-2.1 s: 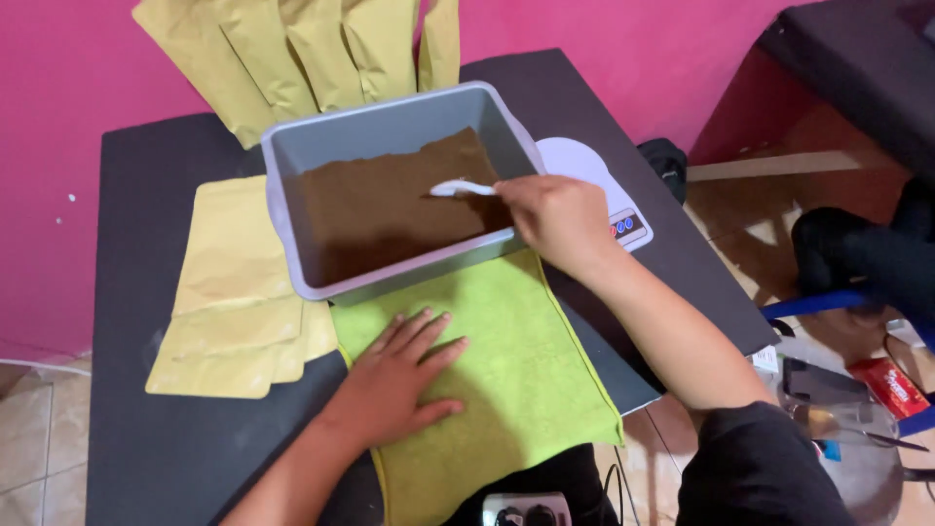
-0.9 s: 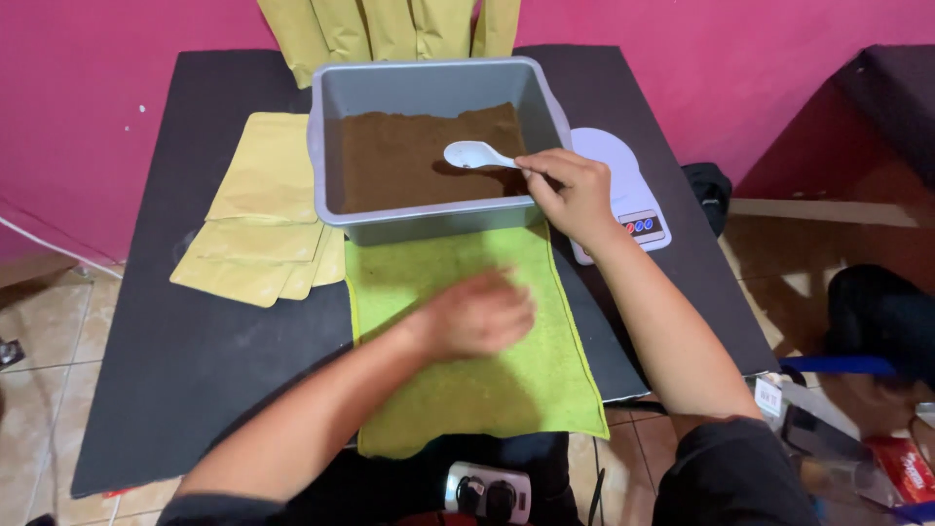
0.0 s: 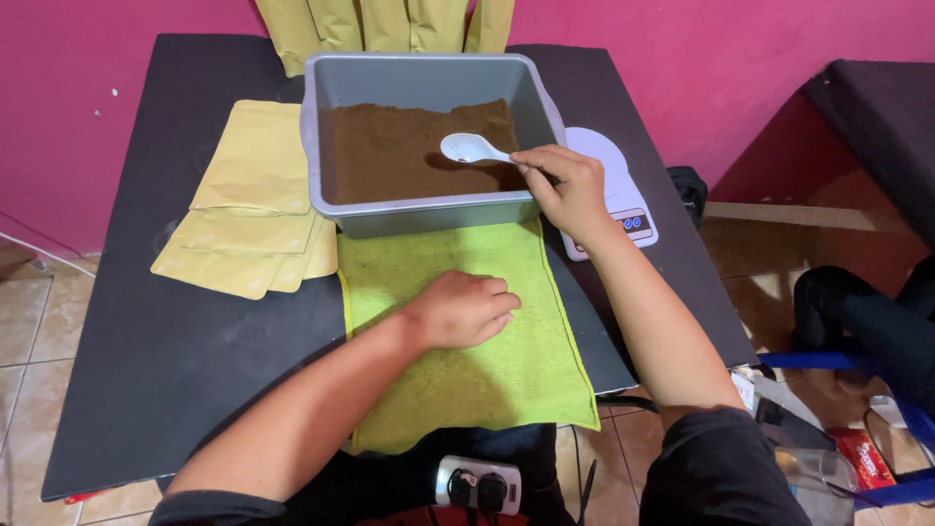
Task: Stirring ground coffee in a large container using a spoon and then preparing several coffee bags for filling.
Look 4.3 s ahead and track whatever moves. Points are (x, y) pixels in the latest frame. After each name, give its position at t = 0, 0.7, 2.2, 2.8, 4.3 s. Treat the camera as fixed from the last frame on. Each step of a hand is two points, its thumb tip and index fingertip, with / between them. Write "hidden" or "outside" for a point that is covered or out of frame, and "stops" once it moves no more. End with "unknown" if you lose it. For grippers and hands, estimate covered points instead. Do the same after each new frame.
white plastic spoon: (482, 150) (484, 153) (483, 154) (412, 140) (368, 157)
left hand: (508, 320)/(500, 311) (501, 320)/(520, 316) (449, 238)/(441, 243) (355, 243)/(348, 234) (360, 245)/(348, 248)
right hand: (526, 165)/(512, 160) (529, 166)/(515, 163) (525, 166)/(512, 164) (445, 135)/(432, 137) (393, 129)/(371, 151)

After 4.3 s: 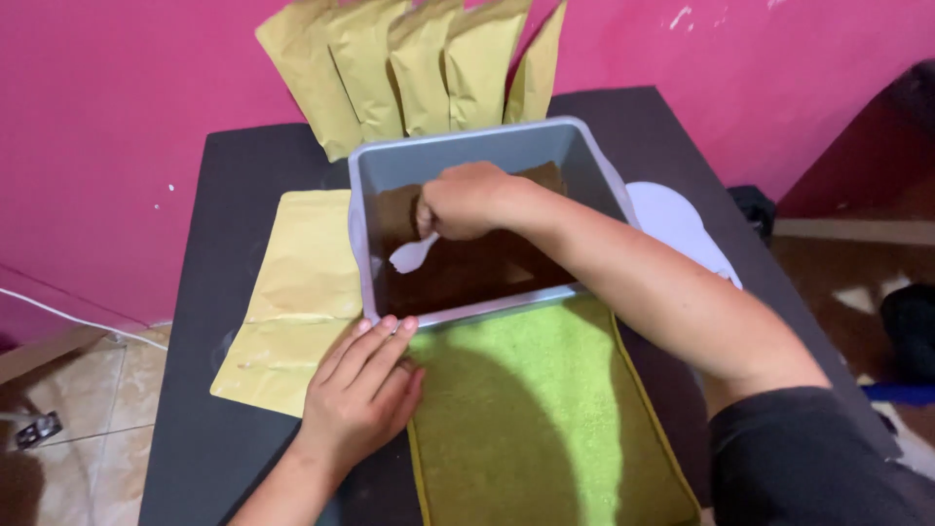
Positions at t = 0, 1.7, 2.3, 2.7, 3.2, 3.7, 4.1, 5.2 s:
white plastic spoon: (419, 250) (528, 247) (530, 247) (531, 247) (534, 245) (534, 246) (531, 243) (484, 181)
left hand: (422, 365)/(409, 368) (85, 320)/(105, 315) (154, 329)/(159, 335) (148, 338)/(147, 315) (155, 331)/(159, 319) (152, 335)/(157, 306) (411, 361)/(406, 318) (419, 362)/(429, 331)
right hand: (444, 220)/(421, 242) (574, 240)/(551, 240) (579, 239)/(557, 241) (578, 239)/(553, 240) (581, 239)/(558, 240) (583, 239)/(559, 240) (575, 244)/(561, 237) (502, 180)/(491, 179)

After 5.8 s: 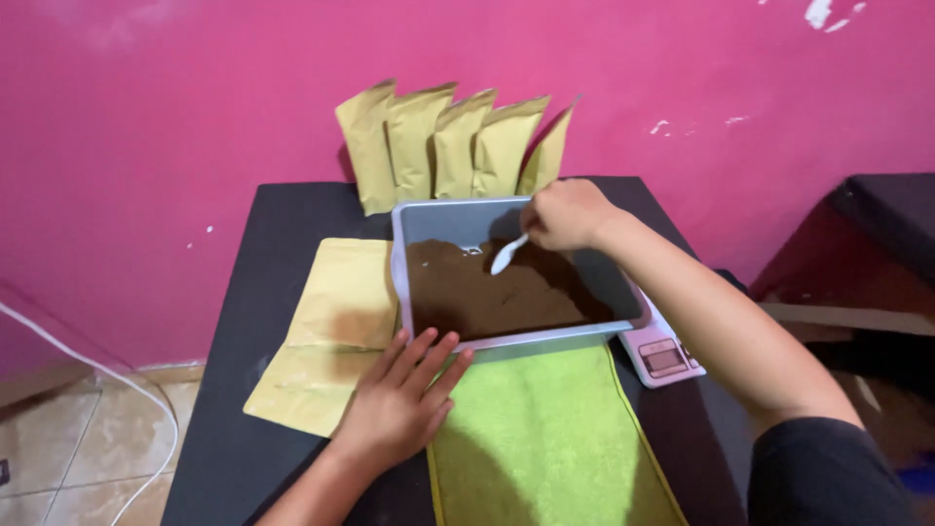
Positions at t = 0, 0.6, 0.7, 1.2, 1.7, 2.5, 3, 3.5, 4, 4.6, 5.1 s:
white plastic spoon: (510, 251) (491, 265) (465, 284) (526, 176) (528, 284) (548, 327) (556, 346) (555, 345) (595, 356) stops
yellow stand-up coffee pouch: (548, 150) (548, 150) (548, 150) (548, 150) (548, 150) (548, 150) (548, 150) (548, 150) (548, 150) (548, 150) (602, 150)
gray plastic tub of ground coffee: (508, 278) (508, 278) (508, 278) (508, 278) (508, 278) (535, 318) (558, 336) stops
left hand: (450, 396)/(469, 354) (452, 394)/(472, 356) (455, 395)/(472, 357) (453, 419)/(474, 452) (470, 406)/(488, 374) (482, 415)/(480, 416) outside outside outside/(568, 483) (482, 450)/(491, 428) (488, 448)/(491, 416)
right hand: (539, 230)/(534, 237) (514, 253)/(512, 245) (494, 266)/(489, 260) (569, 202)/(558, 188) (546, 284)/(554, 282) (574, 329)/(579, 330) (576, 351)/(584, 347) (583, 340)/(561, 335) (609, 342)/(589, 302) (593, 147)/(588, 118) (615, 114)/(613, 103)

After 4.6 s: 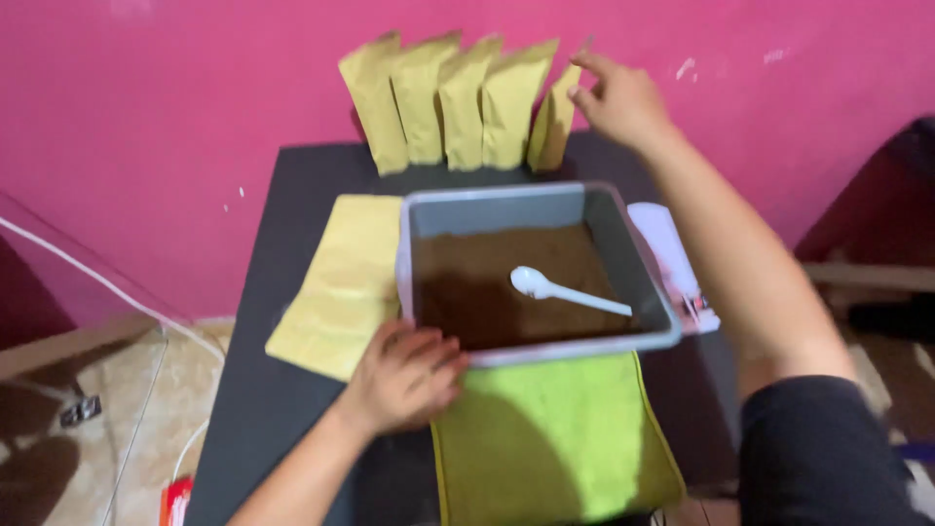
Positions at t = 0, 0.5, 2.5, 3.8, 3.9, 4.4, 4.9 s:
white plastic spoon: (562, 294) (562, 294) (576, 218) (597, 207) stops
yellow stand-up coffee pouch: (557, 117) (586, 99) (307, 465) (577, 426) (575, 421) (602, 443) (616, 419)
left hand: (458, 388)/(463, 367) (452, 380)/(454, 352) (339, 466)/(299, 446) (602, 484)/(507, 341) (610, 486)/(513, 344) (666, 510)/(593, 366) (680, 510)/(600, 355)
right hand: (577, 97)/(572, 67) (598, 60)/(597, 49) (573, 226)/(561, 195) (656, 447)/(587, 403) (658, 447)/(588, 401) (665, 440)/(589, 395) (671, 390)/(608, 367)

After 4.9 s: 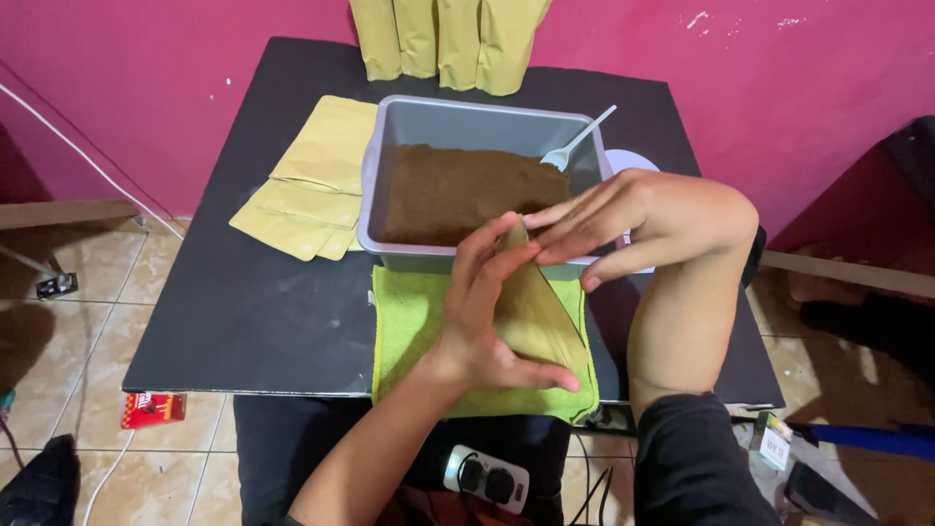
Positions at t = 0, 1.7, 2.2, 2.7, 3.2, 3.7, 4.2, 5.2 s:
yellow stand-up coffee pouch: (538, 311) (527, 314) (556, 293) (563, 294) (563, 307) (543, 265) (553, 294) (740, 101)
right hand: (593, 292)/(540, 265) (546, 292)/(545, 295) (576, 269)/(575, 274) (566, 269)/(554, 272) (569, 270)/(563, 273) (574, 282)/(584, 267) (608, 252)/(591, 251) (839, 118)/(858, 65)

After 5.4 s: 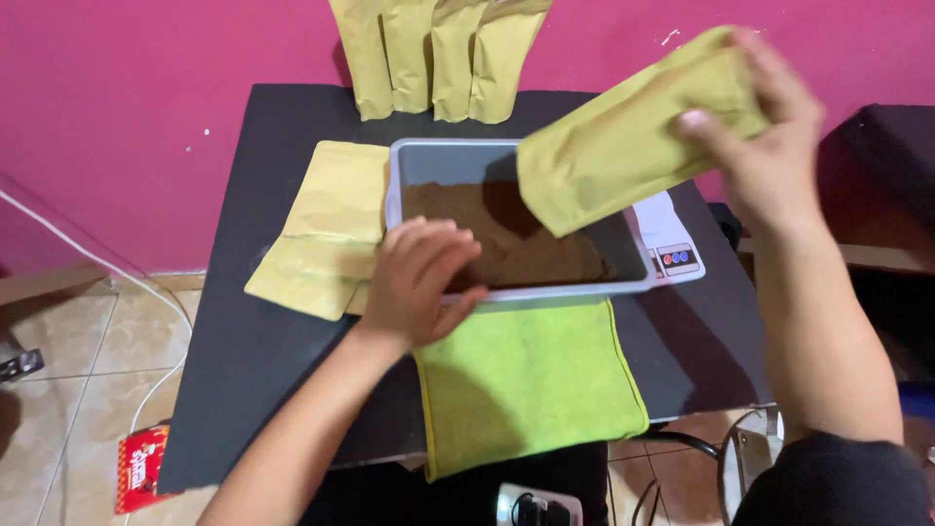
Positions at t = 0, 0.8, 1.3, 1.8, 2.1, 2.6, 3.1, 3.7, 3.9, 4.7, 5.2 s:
yellow stand-up coffee pouch: (640, 134) (622, 133) (659, 195) (674, 193) (680, 154) (687, 168) (668, 199) (647, 211) (616, 219) (613, 216) (615, 182)
left hand: (487, 293)/(476, 248) (476, 306)/(464, 271) (482, 299)/(462, 284) (545, 354)/(543, 347) outside outside/(814, 467) (588, 166)/(548, 180) (615, 180)/(622, 166) (587, 158)/(586, 160) (636, 168)/(627, 174) (595, 160)/(594, 140)
right hand: (697, 113)/(742, 33) (650, 147)/(681, 65) (715, 190)/(763, 106) (703, 188)/(733, 100) (717, 147)/(751, 43) (706, 195)/(735, 112) (686, 227)/(698, 176) (727, 170)/(756, 141) (693, 154)/(710, 145) (654, 167)/(650, 168) (661, 152)/(669, 133)

